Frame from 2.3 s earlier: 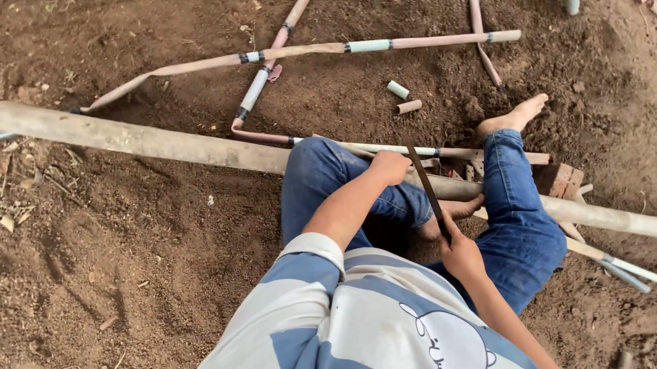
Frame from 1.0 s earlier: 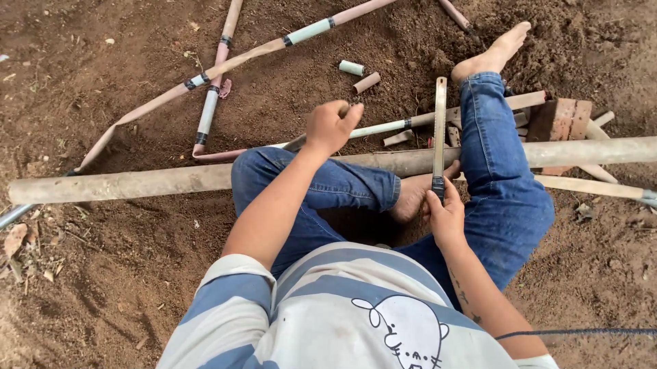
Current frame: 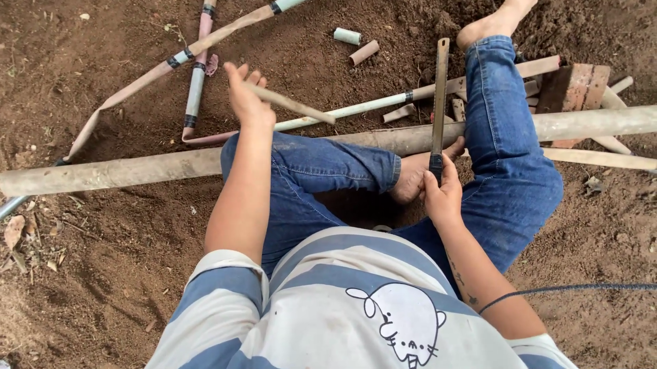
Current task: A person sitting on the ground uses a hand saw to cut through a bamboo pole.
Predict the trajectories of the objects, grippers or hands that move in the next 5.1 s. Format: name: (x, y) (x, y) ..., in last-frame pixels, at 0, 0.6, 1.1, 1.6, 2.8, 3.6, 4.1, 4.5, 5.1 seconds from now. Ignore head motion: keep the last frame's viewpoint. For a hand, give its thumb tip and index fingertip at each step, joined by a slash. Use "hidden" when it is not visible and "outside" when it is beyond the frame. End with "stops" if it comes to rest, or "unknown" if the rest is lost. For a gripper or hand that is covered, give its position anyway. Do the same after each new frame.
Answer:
hand saw with black handle: (439, 111) (421, 111) (431, 103) (424, 109) (396, 123) (395, 134) (389, 146) stops
medium-length beige pipe piece: (287, 104) (301, 61) stops
short grey-beige pipe piece: (399, 113) (399, 113) (399, 113) (405, 91) (396, 130) (395, 136) (388, 141) stops
left hand: (225, 69)/(247, 64) (321, 97)/(314, 88) (355, 116)/(354, 112) (380, 111)/(376, 106) (375, 138)/(372, 130) (382, 134)/(376, 135) (375, 138)/(369, 139) stops
right hand: (427, 176)/(436, 154) (417, 173)/(425, 154) (419, 165)/(432, 146) (416, 170)/(425, 152) (410, 181)/(414, 153) (416, 201)/(414, 165) (410, 213)/(405, 175) (410, 213)/(406, 182) (415, 212)/(412, 175)

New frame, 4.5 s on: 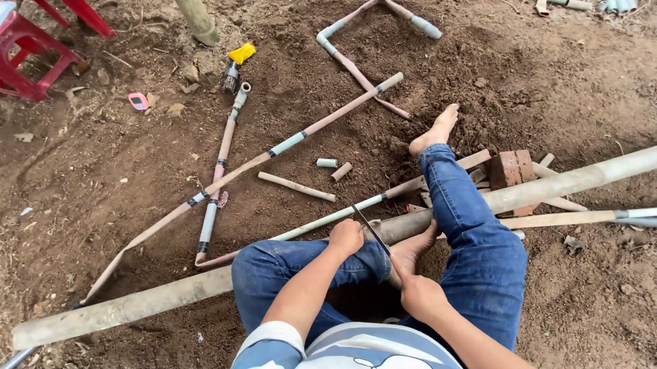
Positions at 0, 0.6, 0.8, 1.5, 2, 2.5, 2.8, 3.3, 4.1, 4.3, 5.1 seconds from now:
hand saw with black handle: (374, 232) (376, 230) (368, 220) (367, 217) (367, 218) (366, 220) (374, 231) (375, 234) (366, 221) (373, 228) (373, 232)
right hand: (408, 289)/(396, 260) (413, 288)/(400, 254) (397, 273)/(388, 242) (395, 270)/(387, 241) (399, 270)/(388, 245) (398, 270)/(387, 242) (412, 285)/(399, 257) (412, 286)/(397, 255) (398, 272)/(386, 243) (411, 282)/(397, 256) (406, 281)/(395, 255)

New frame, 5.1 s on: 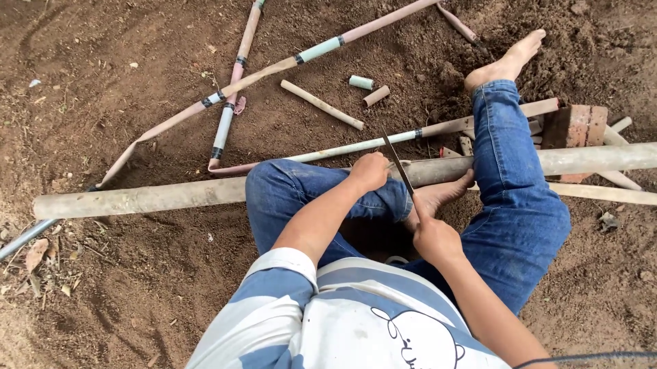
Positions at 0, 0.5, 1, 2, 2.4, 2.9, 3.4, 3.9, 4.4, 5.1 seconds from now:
right hand: (423, 226)/(417, 197) (430, 231)/(424, 199) (433, 235)/(426, 204) (431, 239)/(421, 205) (425, 232)/(416, 205) (419, 222)/(414, 207) (418, 218)/(409, 188) (427, 221)/(421, 191) (422, 228)/(419, 199) (422, 229)/(414, 211)

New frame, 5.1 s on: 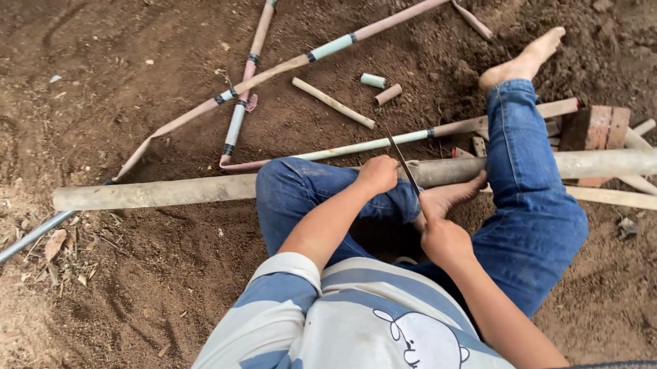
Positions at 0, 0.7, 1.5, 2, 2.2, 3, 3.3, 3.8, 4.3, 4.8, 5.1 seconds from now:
left hand: (394, 170)/(391, 174) (395, 168)/(390, 175) (396, 168)/(391, 176) (392, 166)/(389, 166) (392, 164)/(388, 165) (395, 162)/(391, 162) (397, 159)/(392, 160) (395, 161)/(391, 162) stops
right hand: (432, 229)/(425, 210) (443, 240)/(437, 207) (423, 223)/(423, 223) (423, 221)/(419, 187) (432, 229)/(428, 209) (429, 219)/(424, 192) (436, 227)/(434, 220) (430, 220)/(427, 189) (428, 217)/(425, 183) (427, 215)/(423, 183) (443, 233)/(437, 194)

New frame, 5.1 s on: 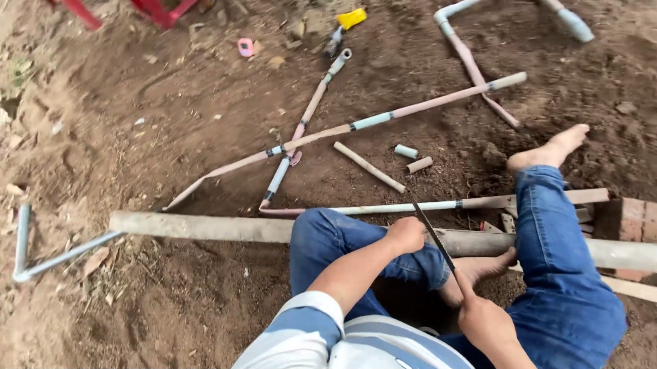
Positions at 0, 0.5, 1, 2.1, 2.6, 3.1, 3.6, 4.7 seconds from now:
hand saw with black handle: (435, 238) (428, 231) (430, 230) (435, 239) (433, 237) (432, 235) (430, 229) (428, 225)
right hand: (468, 310)/(461, 268) (460, 302)/(453, 264) (461, 300)/(458, 274) (467, 319)/(457, 278) (464, 313)/(455, 274) (463, 308)/(453, 269) (458, 297)/(450, 263) (455, 295)/(448, 260)

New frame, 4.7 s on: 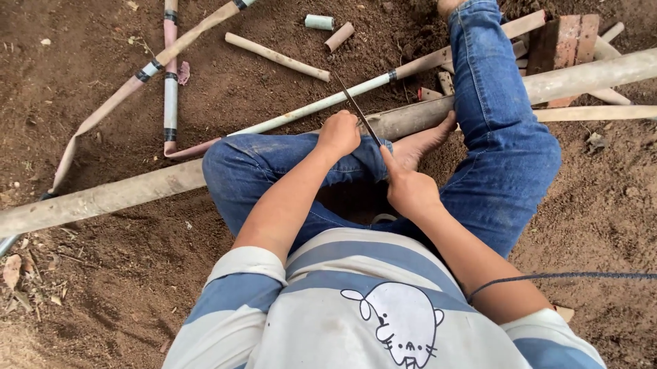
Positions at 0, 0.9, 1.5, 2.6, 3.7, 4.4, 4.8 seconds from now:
hand saw with black handle: (359, 113) (367, 122) (361, 118) (355, 113) (356, 113) (369, 131) (376, 132)
right hand: (398, 181)/(387, 146) (401, 194)/(395, 173) (396, 182)/(385, 148) (392, 177)/(381, 143) (390, 178)/(379, 145) (403, 192)/(395, 162) (404, 183)/(406, 158)

